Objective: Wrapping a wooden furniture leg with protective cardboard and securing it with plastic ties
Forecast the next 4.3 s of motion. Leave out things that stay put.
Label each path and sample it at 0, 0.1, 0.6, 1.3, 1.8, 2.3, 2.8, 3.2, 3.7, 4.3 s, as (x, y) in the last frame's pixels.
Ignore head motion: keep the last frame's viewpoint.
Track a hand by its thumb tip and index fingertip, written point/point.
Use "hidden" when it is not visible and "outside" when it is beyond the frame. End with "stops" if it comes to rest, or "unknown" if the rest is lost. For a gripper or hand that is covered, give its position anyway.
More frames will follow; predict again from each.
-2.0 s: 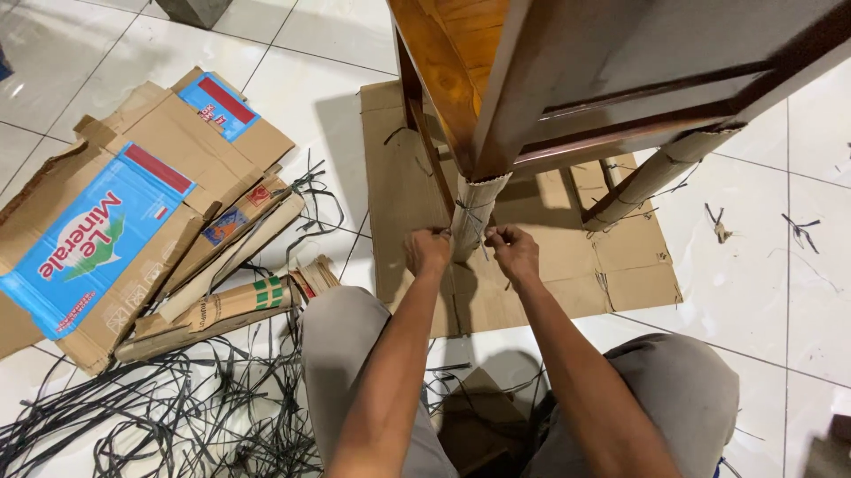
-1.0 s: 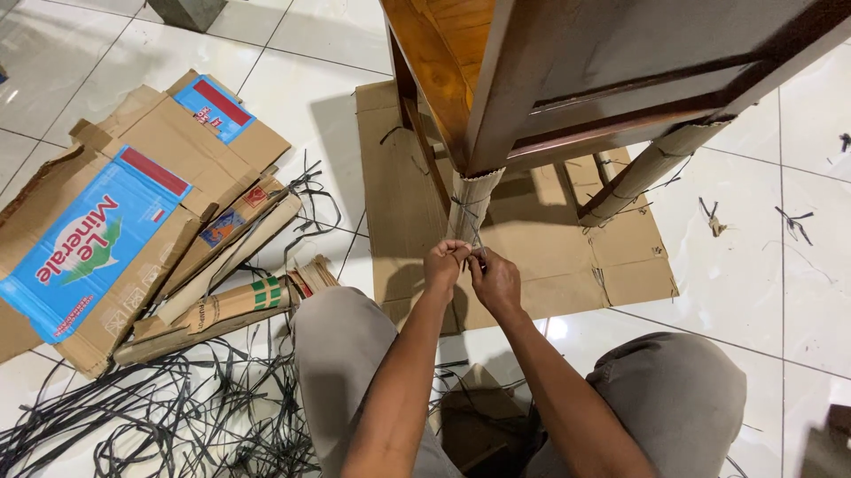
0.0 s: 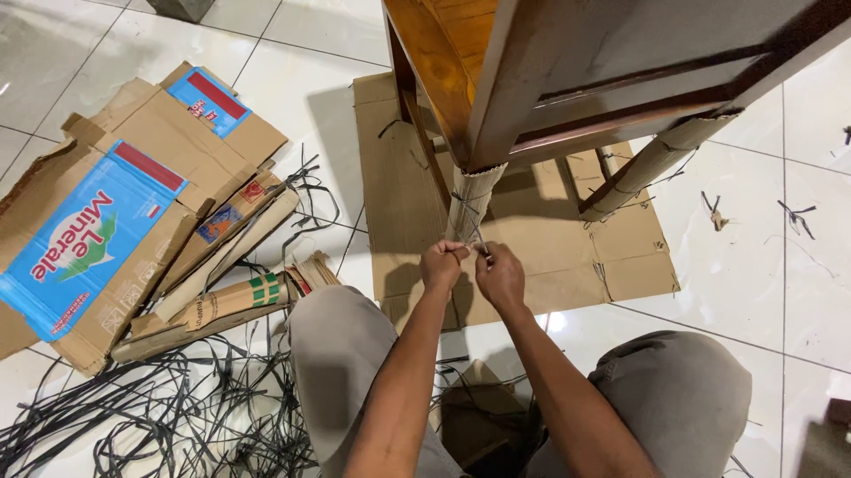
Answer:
left hand: (468, 252)/(463, 249) (469, 254)/(464, 250) (463, 258)/(465, 253) (459, 251)/(462, 249) (459, 241)/(459, 243) (455, 231)/(450, 240) (464, 235)/(465, 238) (464, 251)/(470, 237) (449, 235)/(448, 236) (453, 222)/(445, 228)
right hand: (478, 256)/(477, 254) (481, 250)/(481, 248) (464, 241)/(467, 235) (469, 245)/(472, 244) (470, 247)/(471, 246) (468, 243)/(471, 248) (474, 242)/(474, 249) (473, 243)/(475, 247) (473, 244)/(478, 242) (478, 242)/(483, 241)

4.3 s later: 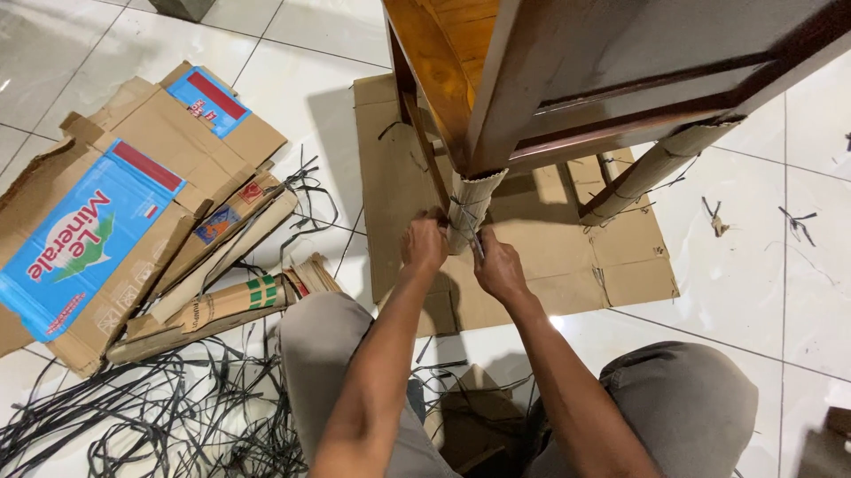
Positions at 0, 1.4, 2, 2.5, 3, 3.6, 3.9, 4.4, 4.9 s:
left hand: (450, 225)/(441, 231) (457, 245)/(456, 244) (449, 255)/(454, 248) (440, 241)/(443, 241) (442, 223)/(434, 228) (448, 229)/(449, 238) (449, 229)/(450, 240) (449, 229)/(451, 236) (449, 237)/(451, 237)
right hand: (475, 246)/(480, 245) (463, 253)/(464, 256) (460, 232)/(461, 236) (458, 239)/(452, 233) (455, 235)/(455, 232) (456, 234)/(462, 232) (458, 234)/(456, 231) (456, 237)/(451, 233) (455, 239)/(453, 237)

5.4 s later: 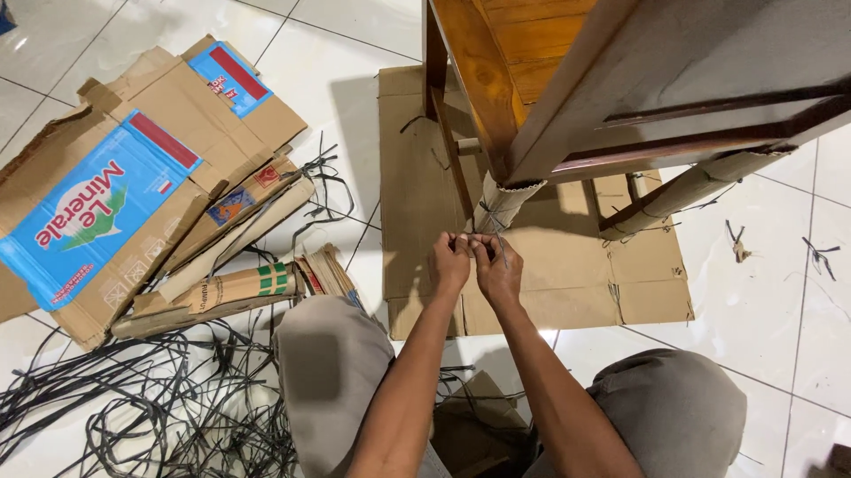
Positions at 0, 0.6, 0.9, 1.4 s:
black plastic tie: (469, 236) (481, 233) (482, 230) (490, 230)
left hand: (462, 237)/(463, 244) (454, 212)/(464, 235) (453, 208)/(461, 224) (456, 127)/(458, 129)
right hand: (475, 242)/(477, 242) (486, 252)/(486, 256) (492, 260)/(489, 264) (611, 183)/(644, 167)

